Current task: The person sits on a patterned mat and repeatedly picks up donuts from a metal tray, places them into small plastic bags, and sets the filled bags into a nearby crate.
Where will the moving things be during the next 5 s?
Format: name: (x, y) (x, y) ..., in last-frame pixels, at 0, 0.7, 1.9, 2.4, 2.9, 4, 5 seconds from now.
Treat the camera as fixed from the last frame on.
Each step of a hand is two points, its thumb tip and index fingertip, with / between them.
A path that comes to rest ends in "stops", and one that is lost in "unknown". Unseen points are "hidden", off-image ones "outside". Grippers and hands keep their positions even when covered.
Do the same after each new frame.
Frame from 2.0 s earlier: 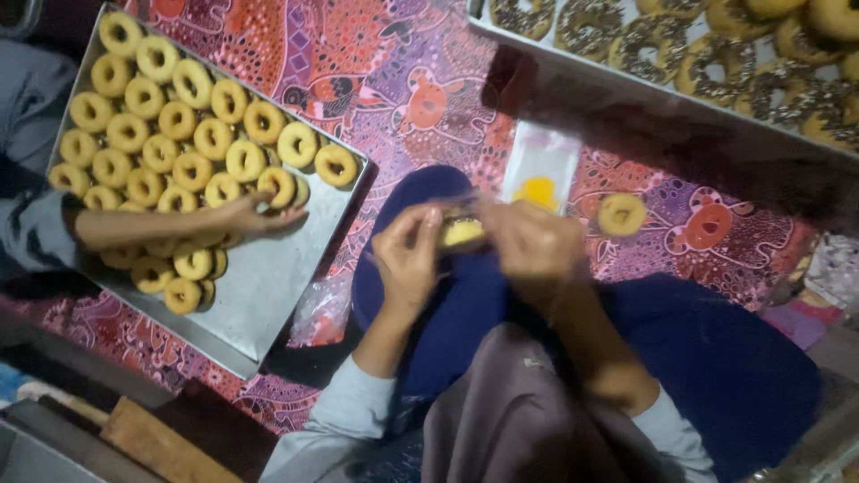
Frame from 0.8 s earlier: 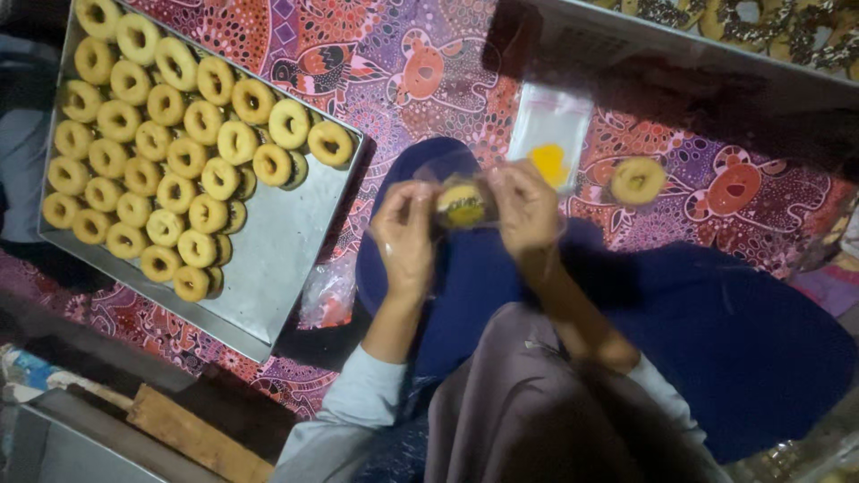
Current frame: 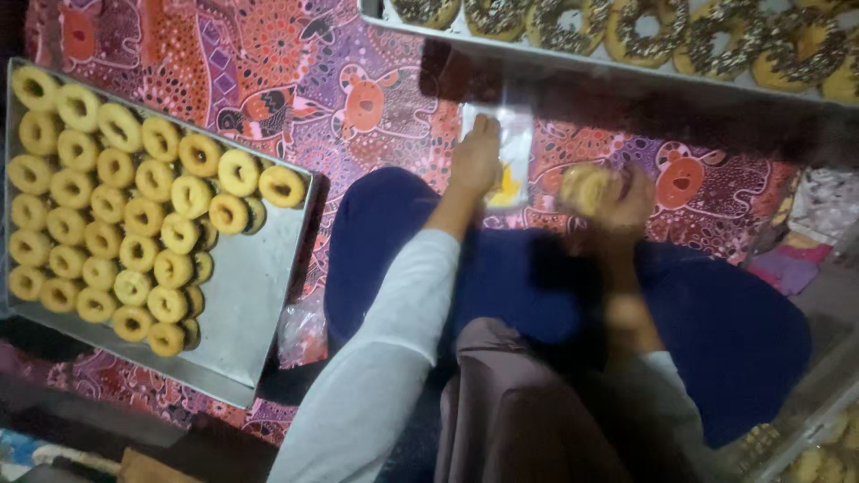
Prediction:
chocolate sprinkle donut: hidden hidden outside (422, 125) (417, 116) (380, 270) (401, 269)
clear bag with yellow logo: hidden (499, 157) (340, 84) (355, 100) (404, 101) (377, 257) (401, 261)
left hand: (499, 151)/(497, 135) (498, 142)/(497, 132) (307, 72)/(298, 52) (315, 86)/(347, 68) (461, 178)/(382, 130) (366, 246)/(367, 228) (372, 250)/(375, 236)
right hand: (612, 171)/(633, 156) (543, 135)/(562, 119) outside (412, 165)/(436, 77) (452, 153)/(451, 84) (375, 266)/(361, 248) (478, 173)/(470, 145)

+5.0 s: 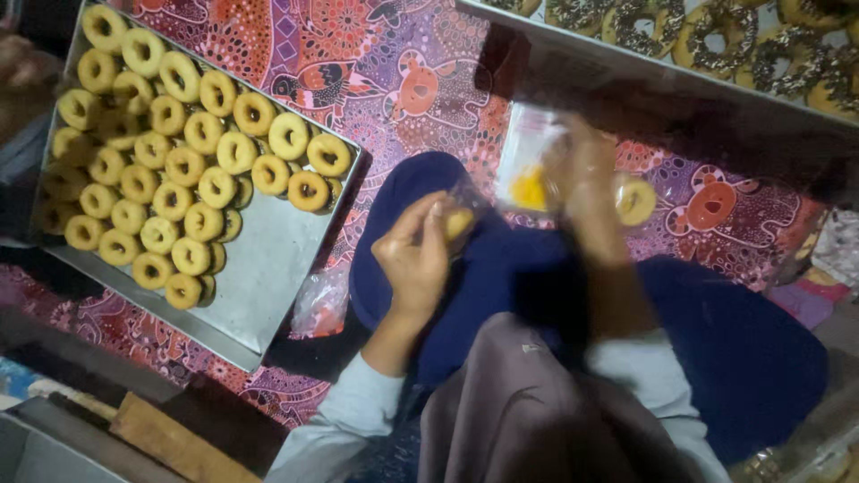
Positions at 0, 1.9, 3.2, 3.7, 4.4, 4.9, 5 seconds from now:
donut wrapped in clear plastic: (634, 201) (824, 317) hidden hidden hidden hidden hidden
chocolate sprinkle donut: (458, 223) (841, 315) hidden hidden hidden hidden hidden
clear bag with yellow logo: (459, 215) (841, 315) hidden hidden hidden hidden hidden
clear bag with yellow logo: hidden hidden (609, 192) (738, 225) (648, 203) hidden hidden
left hand: (434, 198)/(437, 187) (599, 159)/(586, 145) (612, 179)/(630, 165) (724, 259)/(761, 244) (603, 153)/(606, 145) (807, 258)/(790, 203) (803, 236)/(789, 201)
right hand: (542, 143)/(538, 114) (849, 319)/outside outside (756, 238)/(762, 220) (638, 215)/(682, 185) (749, 231)/(802, 199) (740, 256)/(767, 232)

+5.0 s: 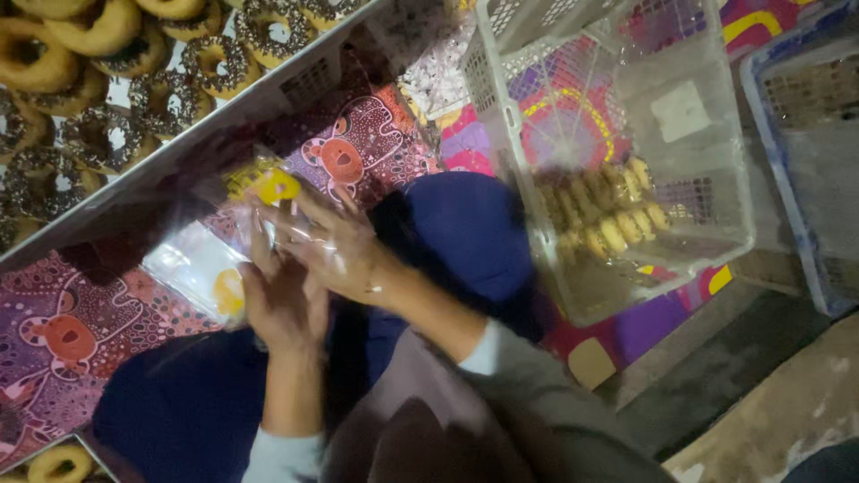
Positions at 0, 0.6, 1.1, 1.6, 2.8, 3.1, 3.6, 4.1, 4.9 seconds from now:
clear bag with yellow logo: (272, 201) (250, 257) outside outside outside outside (105, 469) (231, 315) (285, 274)
chocolate sprinkle donut: hidden hidden outside outside outside outside (108, 472) (231, 315) (285, 274)
left hand: (241, 266)/(260, 214) (188, 246)/(198, 234) outside outside outside/(109, 478) outside outside (200, 333)/(189, 336) (133, 306)/(117, 294)
right hand: (296, 264)/(273, 246) (562, 193)/(561, 175) outside (51, 318)/outside outside (167, 435)/(144, 411) (132, 424)/(138, 423) (236, 298)/(234, 290) (175, 289)/(163, 279)

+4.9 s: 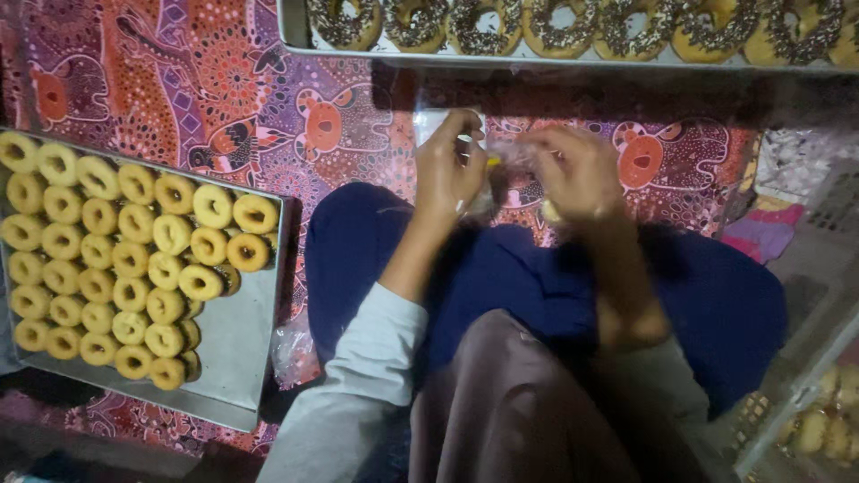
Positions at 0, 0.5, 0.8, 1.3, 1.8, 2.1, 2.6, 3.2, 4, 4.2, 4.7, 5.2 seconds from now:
clear bag with yellow logo: (494, 161) (393, 121) (266, 89) (257, 93) (342, 127) (348, 271) (338, 266) (388, 270) (543, 192) (572, 198) (567, 203) (567, 203)
chocolate sprinkle donut: hidden hidden outside (330, 114) (349, 128) (351, 277) (371, 276) (391, 275) (543, 192) (572, 198) (567, 203) (567, 203)
clear bag with yellow logo: hidden hidden hidden hidden hidden hidden hidden hidden hidden hidden (450, 166) (374, 134)
left hand: (473, 142)/(474, 122) (368, 149)/(330, 110) (235, 87)/(210, 64) (192, 97)/(215, 64) (408, 217)/(331, 147) (313, 270)/(318, 262) (326, 272)/(326, 257) (325, 254)/(342, 239) (470, 175)/(466, 160) (457, 161)/(458, 134) (435, 155)/(420, 113) (374, 167)/(309, 131)
right hand: (531, 161)/(524, 144) (418, 182)/(414, 136) outside (331, 145)/(322, 69) (346, 159)/(349, 88) (335, 273)/(332, 249) (323, 264)/(300, 243) (398, 238)/(379, 238) (519, 208)/(542, 188) (583, 183)/(602, 172) (470, 169)/(476, 140) (418, 191)/(405, 145)

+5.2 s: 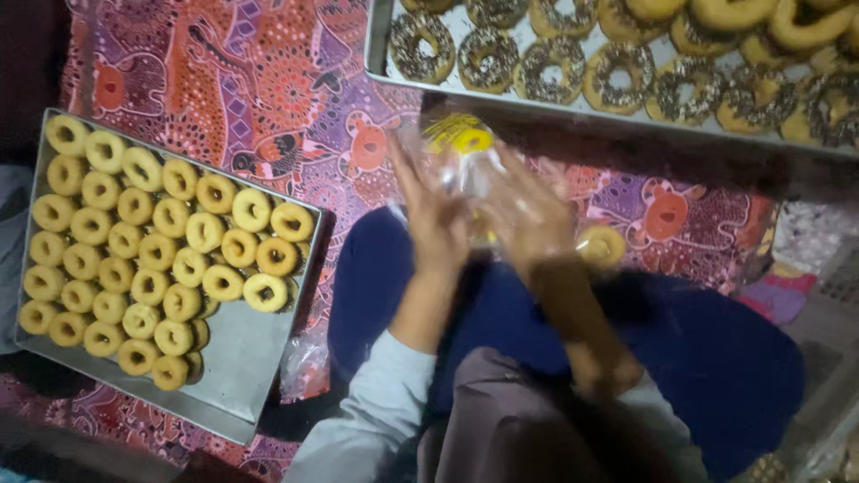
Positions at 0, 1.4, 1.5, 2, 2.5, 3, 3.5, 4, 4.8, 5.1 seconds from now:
chocolate sprinkle donut: hidden hidden hidden hidden hidden hidden hidden (604, 266) outside hidden
clear bag with yellow logo: (600, 247) (600, 247) (600, 247) (600, 247) (600, 247) (600, 247) (600, 247) (606, 260) outside hidden
chocolate sprinkle donut: (600, 247) (600, 247) (600, 247) (600, 247) (600, 247) (600, 247) (600, 247) (606, 260) outside hidden
clear bag with yellow logo: (459, 156) (433, 159) (430, 175) (394, 306) (394, 300) (408, 282) (422, 267) (608, 252) outside hidden
chocolate sprinkle donut: hidden (428, 151) (421, 165) (395, 315) (393, 304) (408, 286) (424, 267) (608, 252) outside hidden
clear bag with yellow logo: hidden hidden hidden hidden hidden hidden hidden hidden (482, 195) (503, 213)
left hand: (454, 185)/(400, 144) (473, 226)/(427, 200) (475, 245)/(460, 224) (375, 280)/(387, 272) (372, 283)/(376, 269) (378, 262)/(389, 254) (401, 286)/(400, 293) (618, 249)/(594, 236) (478, 184)/(476, 173) (514, 224)/(510, 205)
right hand: (487, 213)/(486, 170) (454, 191)/(460, 133) (444, 206)/(456, 147) (393, 301)/(393, 293) (453, 235)/(445, 224) (431, 260)/(413, 252) (457, 266)/(457, 263) (624, 256)/(649, 249) outside outside

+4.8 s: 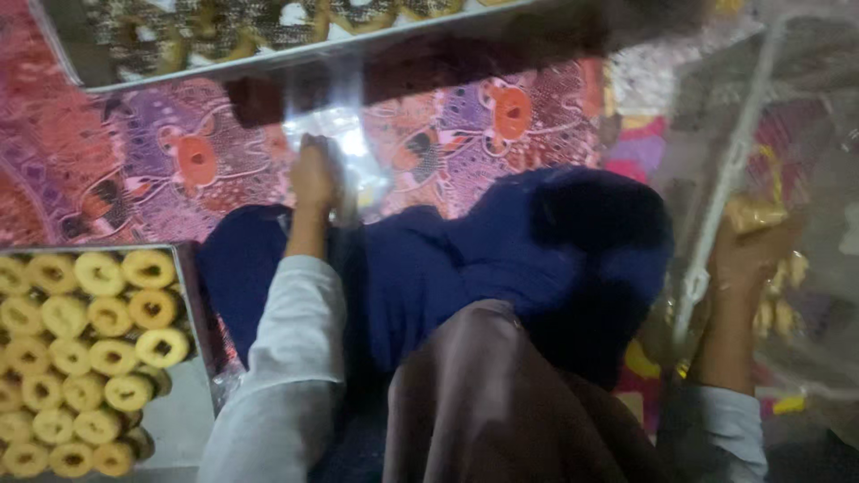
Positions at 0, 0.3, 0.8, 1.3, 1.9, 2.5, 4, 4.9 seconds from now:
clear bag with yellow logo: (338, 161) (336, 179) (334, 184) (252, 145) (190, 112) (194, 202) (266, 303) (288, 323)
chocolate sprinkle donut: hidden hidden hidden hidden (340, 59) (224, 202) (271, 306) (287, 321)
left hand: (327, 151)/(322, 140) (354, 185)/(339, 168) (321, 177)/(288, 140) (216, 115)/(177, 103) (119, 127)/(156, 92) (294, 279)/(192, 234) (229, 297)/(239, 280) (267, 322)/(269, 341)
right hand: (742, 192)/(757, 170) (743, 196)/(757, 161) (380, 200)/(367, 180) (293, 155)/(267, 139) (354, 98)/outside (264, 237)/(248, 162) (279, 267)/(258, 267) (309, 301)/(317, 301)

